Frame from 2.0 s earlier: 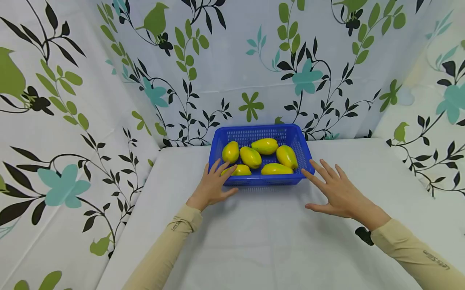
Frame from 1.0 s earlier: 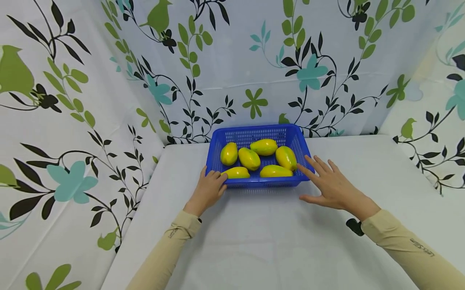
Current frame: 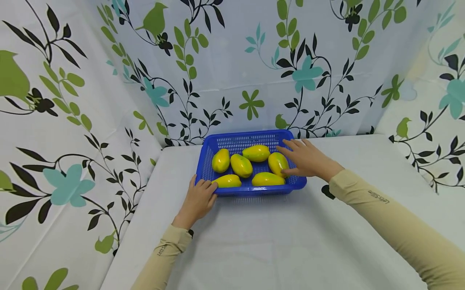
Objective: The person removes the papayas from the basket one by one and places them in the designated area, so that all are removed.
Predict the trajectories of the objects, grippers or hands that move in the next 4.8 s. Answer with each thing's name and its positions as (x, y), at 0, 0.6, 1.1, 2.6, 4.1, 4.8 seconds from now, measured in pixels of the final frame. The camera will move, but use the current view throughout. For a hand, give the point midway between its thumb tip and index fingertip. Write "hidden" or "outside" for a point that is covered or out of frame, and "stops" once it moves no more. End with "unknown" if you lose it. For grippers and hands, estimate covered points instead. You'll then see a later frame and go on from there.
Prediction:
yellow papaya: (278, 164) (272, 165) (270, 166) (281, 152) (307, 152) (304, 156)
right hand: (276, 161) (265, 164) (266, 169) (275, 154) (301, 152) (299, 157)

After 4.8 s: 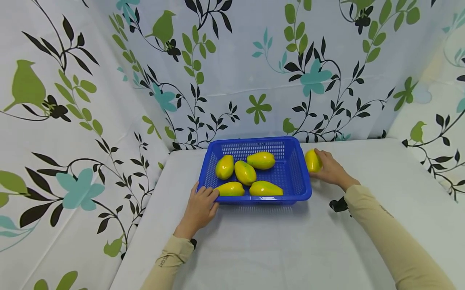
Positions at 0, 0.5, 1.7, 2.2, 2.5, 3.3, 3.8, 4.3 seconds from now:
right hand: (307, 161) (309, 163) (300, 142) (272, 139) (259, 148) (254, 159) (256, 160) (261, 158)

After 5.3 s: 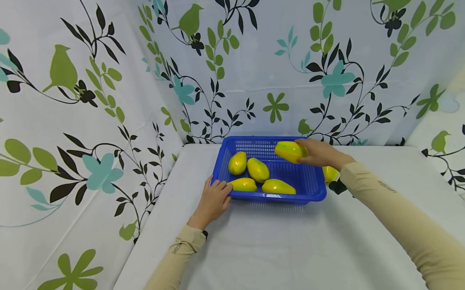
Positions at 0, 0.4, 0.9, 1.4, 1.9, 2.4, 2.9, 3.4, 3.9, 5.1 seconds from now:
yellow papaya: (291, 151) (302, 146) (318, 146) (336, 150) (350, 155) (350, 161) (348, 165) stops
right hand: (292, 151) (304, 147) (319, 147) (336, 152) (350, 155) (352, 163) (350, 168) (349, 168) (346, 157) (294, 145)

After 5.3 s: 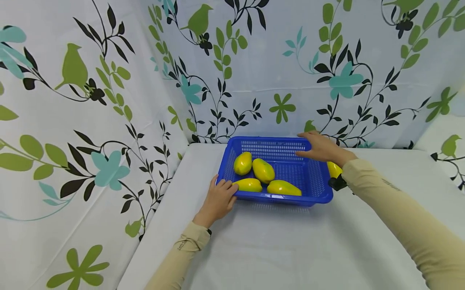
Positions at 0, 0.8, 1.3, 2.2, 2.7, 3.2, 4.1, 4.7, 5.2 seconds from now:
yellow papaya: (263, 170) (263, 170) (263, 170) (260, 168) (264, 164) (274, 162) (296, 161) (317, 158) (332, 161)
right hand: (293, 145) (265, 154) (257, 161) (256, 168) (259, 163) (270, 162) (291, 161) (311, 159) (326, 160)

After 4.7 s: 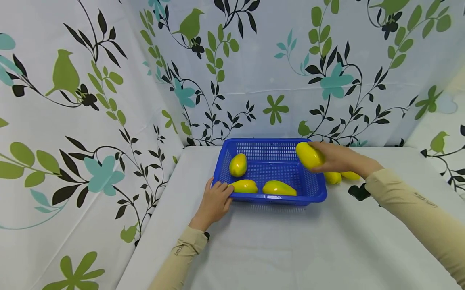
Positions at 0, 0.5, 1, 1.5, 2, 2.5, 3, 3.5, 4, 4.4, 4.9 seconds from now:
yellow papaya: (310, 156) (324, 158) (343, 164) (346, 168) (348, 172) (343, 175) (340, 177) (340, 179) stops
right hand: (304, 157) (319, 158) (338, 165) (343, 168) (344, 172) (339, 176) (337, 178) (336, 173) (331, 161) (313, 154) (284, 149)

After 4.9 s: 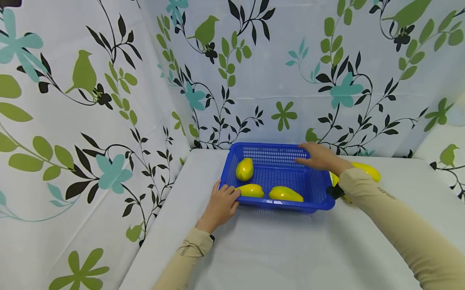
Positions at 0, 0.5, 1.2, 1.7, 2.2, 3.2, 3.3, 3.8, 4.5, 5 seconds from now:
yellow papaya: (245, 169) (245, 169) (245, 169) (244, 169) (244, 172) (276, 169) (280, 168) (300, 171) (346, 169) (385, 179)
right hand: (293, 154) (264, 157) (242, 163) (240, 167) (238, 169) (268, 168) (272, 168) (293, 171) (337, 167) (374, 178)

